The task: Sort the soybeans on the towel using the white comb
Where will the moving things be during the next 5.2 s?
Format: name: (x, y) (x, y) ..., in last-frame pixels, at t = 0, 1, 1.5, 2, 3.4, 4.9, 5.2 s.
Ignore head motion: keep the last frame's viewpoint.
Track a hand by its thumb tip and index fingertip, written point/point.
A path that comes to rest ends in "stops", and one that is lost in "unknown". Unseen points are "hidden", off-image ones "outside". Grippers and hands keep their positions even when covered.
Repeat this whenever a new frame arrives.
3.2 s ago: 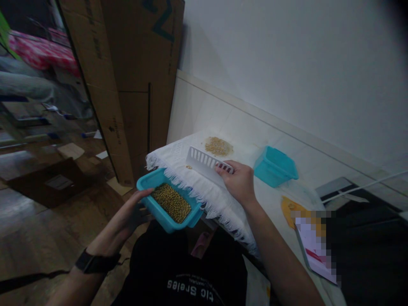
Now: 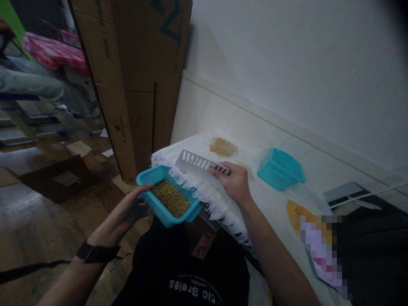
white comb: (201, 167) (213, 158) (212, 158) (207, 159) (205, 163) (217, 156) (216, 156)
right hand: (210, 169)/(209, 169) (221, 160)/(221, 160) (218, 160)/(218, 163) (213, 161)/(213, 163) (212, 163)/(213, 168) (223, 155)/(223, 158) (222, 156)/(221, 157)

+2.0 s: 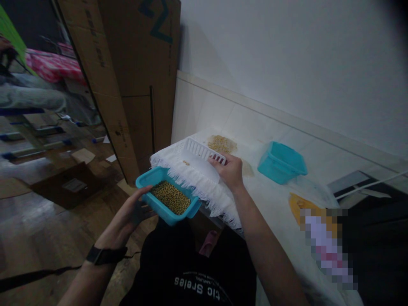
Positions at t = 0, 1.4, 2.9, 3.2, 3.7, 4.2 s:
white comb: (203, 157) (201, 161) (214, 154) (213, 154) (205, 155) (204, 154)
right hand: (209, 159)/(210, 161) (209, 161)/(210, 166) (220, 153)/(220, 155) (219, 153)/(218, 155) (211, 154)/(211, 157) (208, 155)/(209, 154)

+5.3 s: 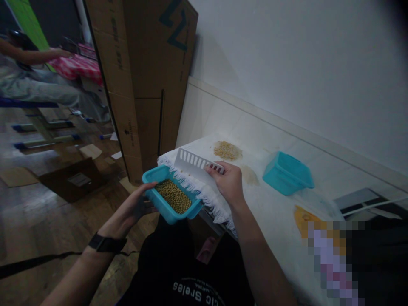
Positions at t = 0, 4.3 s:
white comb: (197, 165) (231, 143)
right hand: (206, 168)/(205, 168) (238, 146)/(237, 144)

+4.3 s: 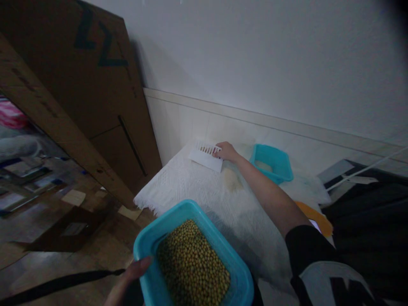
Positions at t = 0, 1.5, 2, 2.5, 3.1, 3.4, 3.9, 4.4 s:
white comb: (207, 156) (215, 156) (225, 171) (218, 168) (216, 173) (215, 174) (209, 178) (208, 182)
teal tub of soybeans: hidden (178, 282) (179, 269) (180, 258) (173, 256) (174, 262) (172, 259) (171, 254)
right hand: (214, 156)/(213, 154) (221, 157)/(219, 154) (230, 171)/(228, 169) (222, 178)/(222, 175) (221, 179)/(222, 182) (220, 180)/(221, 181) (216, 181)/(216, 180) (214, 185)/(215, 185)

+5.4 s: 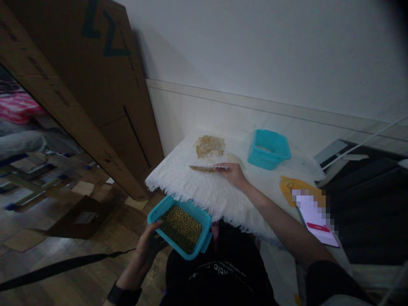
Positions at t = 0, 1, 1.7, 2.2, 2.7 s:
white comb: (209, 168) (227, 174) (220, 152) (200, 143) (202, 154)
right hand: (213, 168)/(212, 167) (232, 184)/(229, 181) (224, 156)/(228, 159) (203, 144)/(207, 145) (206, 156)/(209, 157)

